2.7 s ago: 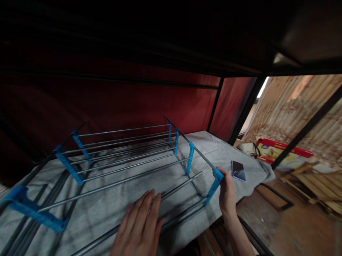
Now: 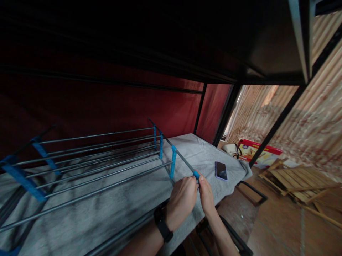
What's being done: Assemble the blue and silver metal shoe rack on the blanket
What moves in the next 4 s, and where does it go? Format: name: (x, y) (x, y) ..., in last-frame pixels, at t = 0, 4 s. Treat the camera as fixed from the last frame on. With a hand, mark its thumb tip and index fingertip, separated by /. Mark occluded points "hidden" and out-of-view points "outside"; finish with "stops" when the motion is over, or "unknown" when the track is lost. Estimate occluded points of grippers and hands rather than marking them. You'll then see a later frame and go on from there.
silver metal rod: (144, 217) (110, 245)
left hand: (195, 185)/(195, 186) outside/(135, 253)
right hand: (201, 177)/(193, 172) (187, 211)/(186, 201)

